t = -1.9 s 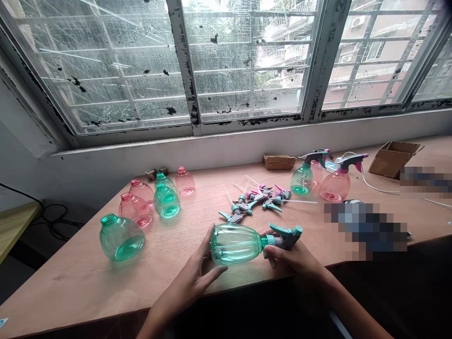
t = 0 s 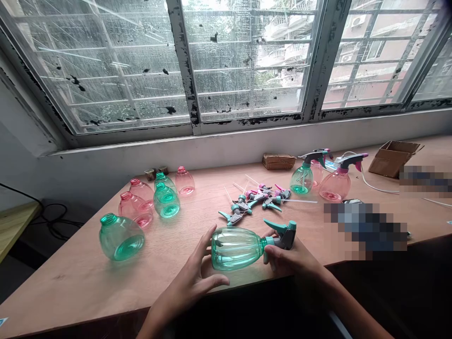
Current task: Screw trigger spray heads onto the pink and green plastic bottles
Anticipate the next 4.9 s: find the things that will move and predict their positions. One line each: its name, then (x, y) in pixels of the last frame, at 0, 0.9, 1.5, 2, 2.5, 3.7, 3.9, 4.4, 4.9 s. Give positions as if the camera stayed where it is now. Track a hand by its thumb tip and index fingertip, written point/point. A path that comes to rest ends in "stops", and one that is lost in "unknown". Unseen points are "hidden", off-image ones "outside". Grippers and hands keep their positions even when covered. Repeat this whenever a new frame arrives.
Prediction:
left hand: (227, 275)/(215, 227) (225, 274)/(215, 227) (230, 282)/(215, 229) (223, 274)/(214, 229) (226, 272)/(215, 226) (222, 261)/(213, 226) (223, 260)/(219, 230) (220, 261)/(215, 229) (225, 266)/(218, 229)
right hand: (264, 247)/(263, 242) (264, 247)/(266, 244) (264, 247)/(267, 251) (266, 242)/(270, 250) (266, 238)/(270, 249) (264, 241)/(268, 260) (265, 241)/(269, 260) (266, 241)/(267, 250) (266, 241)/(264, 244)

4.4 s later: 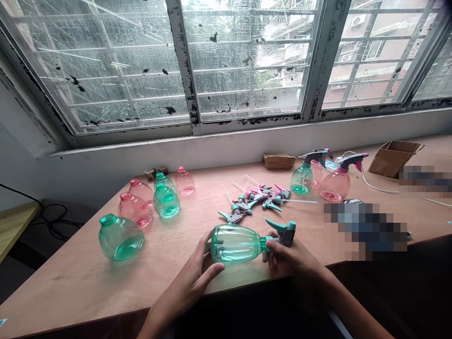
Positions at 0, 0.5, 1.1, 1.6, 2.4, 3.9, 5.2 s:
green plastic bottle: (237, 244) (237, 247) (238, 250) (240, 251) (239, 257) (240, 248) (241, 247)
left hand: (220, 262)/(215, 229) (225, 267)/(218, 229) (227, 273)/(220, 231) (226, 271)/(221, 232) (215, 265)/(213, 225) (224, 273)/(217, 229) (221, 262)/(217, 228)
right hand: (266, 241)/(267, 251) (266, 241)/(264, 244) (266, 240)/(264, 241) (267, 235)/(265, 239) (267, 244)/(265, 245) (271, 233)/(266, 240) (270, 237)/(268, 241)

